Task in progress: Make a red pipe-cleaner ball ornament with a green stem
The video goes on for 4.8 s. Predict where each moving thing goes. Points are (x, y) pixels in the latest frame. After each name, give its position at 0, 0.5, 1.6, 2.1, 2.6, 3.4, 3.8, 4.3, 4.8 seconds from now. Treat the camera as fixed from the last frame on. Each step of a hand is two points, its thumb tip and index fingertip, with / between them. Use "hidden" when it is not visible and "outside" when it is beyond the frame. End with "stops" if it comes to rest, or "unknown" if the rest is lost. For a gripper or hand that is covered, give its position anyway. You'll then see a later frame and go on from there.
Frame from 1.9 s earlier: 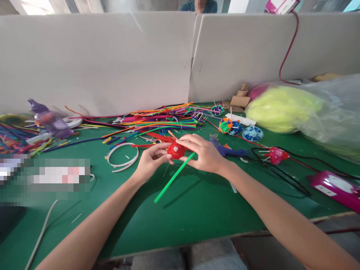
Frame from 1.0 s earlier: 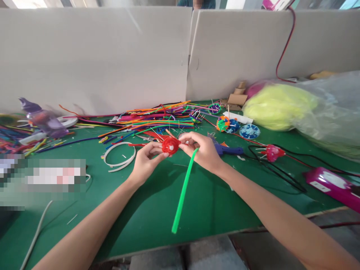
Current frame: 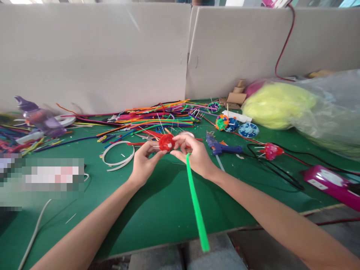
green pipe cleaner: (188, 164) (197, 157) (196, 151) (197, 150) (197, 147) (195, 146) (187, 164) (180, 165) (181, 164)
left hand: (167, 152)/(164, 146) (168, 152)/(165, 148) (166, 150)/(165, 145) (164, 148)/(163, 142) (165, 149)/(165, 144) (167, 150)/(167, 145) (166, 149)/(166, 146) (169, 152)/(170, 149) (169, 152)/(171, 145)
right hand: (172, 153)/(172, 142) (173, 152)/(171, 143) (172, 155)/(167, 142) (174, 150)/(169, 141) (174, 150)/(170, 141) (175, 148)/(170, 146) (169, 156)/(172, 149) (171, 156)/(177, 154) (172, 153)/(177, 151)

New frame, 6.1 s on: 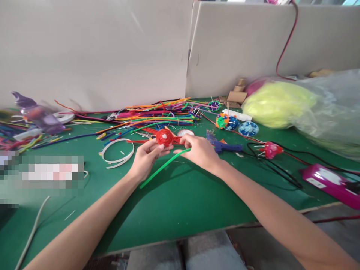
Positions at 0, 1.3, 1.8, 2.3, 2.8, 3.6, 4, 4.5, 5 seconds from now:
green pipe cleaner: (179, 154) (174, 181) (175, 172) (175, 162) (176, 159) (175, 163) (175, 164) stops
left hand: (166, 145)/(167, 140) (166, 145)/(167, 140) (167, 146)/(167, 141) (168, 146)/(167, 141) (168, 147)/(169, 141) (170, 149)/(171, 143) stops
right hand: (175, 151)/(182, 145) (163, 187)/(167, 183) (169, 175)/(168, 178) (169, 164)/(167, 166) (170, 161)/(169, 160) (169, 163)/(169, 163) (168, 165)/(169, 165) (169, 166)/(168, 165) (169, 167)/(170, 168)

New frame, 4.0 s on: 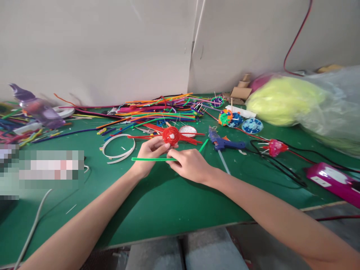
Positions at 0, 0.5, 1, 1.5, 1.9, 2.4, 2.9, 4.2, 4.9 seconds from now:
green pipe cleaner: (177, 160) (176, 161) (176, 162) (177, 164) (176, 164) (176, 165) (188, 144) (193, 135) (194, 133)
left hand: (171, 145)/(173, 140) (173, 146)/(174, 141) (173, 146)/(173, 141) (175, 147)/(175, 143) (174, 147)/(175, 143) (175, 147)/(175, 143) (174, 147)/(173, 143) (166, 139)/(168, 135) (167, 140)/(168, 135)
right hand: (169, 161)/(170, 161) (170, 162)/(170, 161) (170, 163)/(171, 164) (171, 165)/(170, 166) (171, 165)/(170, 166) (164, 170)/(168, 165) (174, 148)/(177, 135) (189, 133)/(180, 129) (193, 132)/(184, 134)

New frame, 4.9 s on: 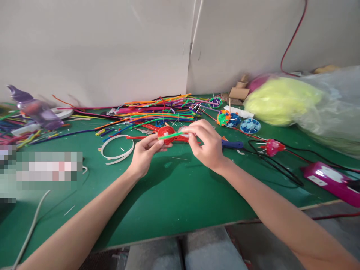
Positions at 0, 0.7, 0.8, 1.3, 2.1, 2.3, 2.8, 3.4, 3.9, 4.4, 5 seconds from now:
red pipe-cleaner ball with wire spokes: (166, 135) (160, 132) (160, 132) (161, 132) (164, 134) (165, 134) (167, 136) (167, 136) (168, 136) (173, 138) (173, 138)
green pipe cleaner: (191, 134) (194, 133) (194, 133) (194, 133) (193, 134) (193, 134) (193, 136) (190, 135) (192, 139) (191, 147) (190, 150)
left hand: (165, 141)/(166, 136) (158, 137)/(158, 132) (158, 137)/(158, 132) (158, 137)/(158, 133) (160, 139)/(161, 136) (160, 139)/(161, 136) (163, 140)/(163, 139) (163, 139)/(165, 138) (165, 141)/(168, 136) (169, 143)/(166, 139) (166, 140)/(167, 147)
right hand: (191, 133)/(182, 134) (193, 133)/(190, 136) (193, 134)/(190, 137) (194, 133)/(191, 137) (190, 132)/(188, 136) (189, 135)/(186, 137) (191, 136)/(190, 139) (184, 138)/(185, 141) (180, 142)/(178, 138) (183, 142)/(176, 142) (181, 145)/(173, 144)

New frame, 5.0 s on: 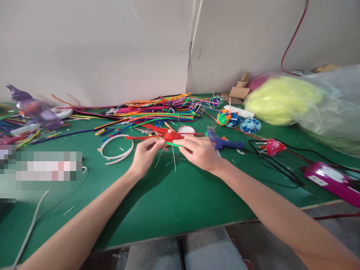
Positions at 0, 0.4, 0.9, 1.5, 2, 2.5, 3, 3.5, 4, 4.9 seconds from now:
red pipe-cleaner ball with wire spokes: (173, 137) (172, 136) (172, 135) (169, 134) (167, 133) (155, 126) (153, 125) (164, 132) (171, 140) (173, 145)
green pipe cleaner: (190, 149) (190, 152) (190, 152) (190, 151) (189, 141) (184, 133) (184, 131) (189, 124) (191, 124) (189, 132)
left hand: (166, 140)/(167, 147) (163, 139)/(164, 141) (166, 138)/(168, 142) (163, 137)/(163, 141) (161, 136)/(161, 141) (149, 130)/(150, 135) (147, 130)/(148, 134) (158, 136)/(158, 141) (164, 144)/(163, 148) (164, 148)/(164, 152)
right hand: (181, 145)/(173, 144) (180, 146)/(172, 145) (178, 147)/(172, 146) (176, 150)/(170, 148) (182, 140)/(181, 141) (187, 132)/(186, 138) (187, 132)/(187, 136) (194, 123)/(193, 129) (196, 121)/(197, 125) (190, 129)/(195, 135)

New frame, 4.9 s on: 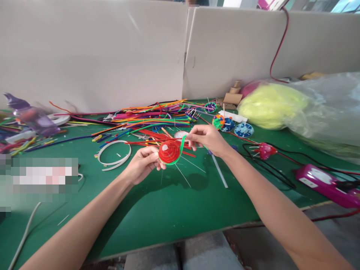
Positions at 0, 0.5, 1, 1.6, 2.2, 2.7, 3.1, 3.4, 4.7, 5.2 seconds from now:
red pipe-cleaner ball with wire spokes: (169, 151) (176, 162) (182, 175) (184, 179) (180, 171) (182, 177) (184, 189) stops
green pipe cleaner: (184, 139) (185, 148) (187, 153) (200, 161) (194, 163) (195, 171) (200, 182) (199, 184) stops
left hand: (160, 155)/(160, 158) (166, 163)/(165, 168) (172, 173)/(170, 178) (174, 173)/(172, 177) (171, 169)/(169, 173) (173, 173)/(170, 176) (177, 181)/(172, 186) stops
right hand: (185, 136)/(190, 141) (184, 145)/(183, 145) (184, 142)/(184, 141) (190, 139)/(195, 144) (184, 146)/(185, 154) (182, 151)/(176, 154) (179, 150)/(175, 151) (179, 152)/(175, 150) (178, 156)/(174, 155) (178, 155)/(175, 155)

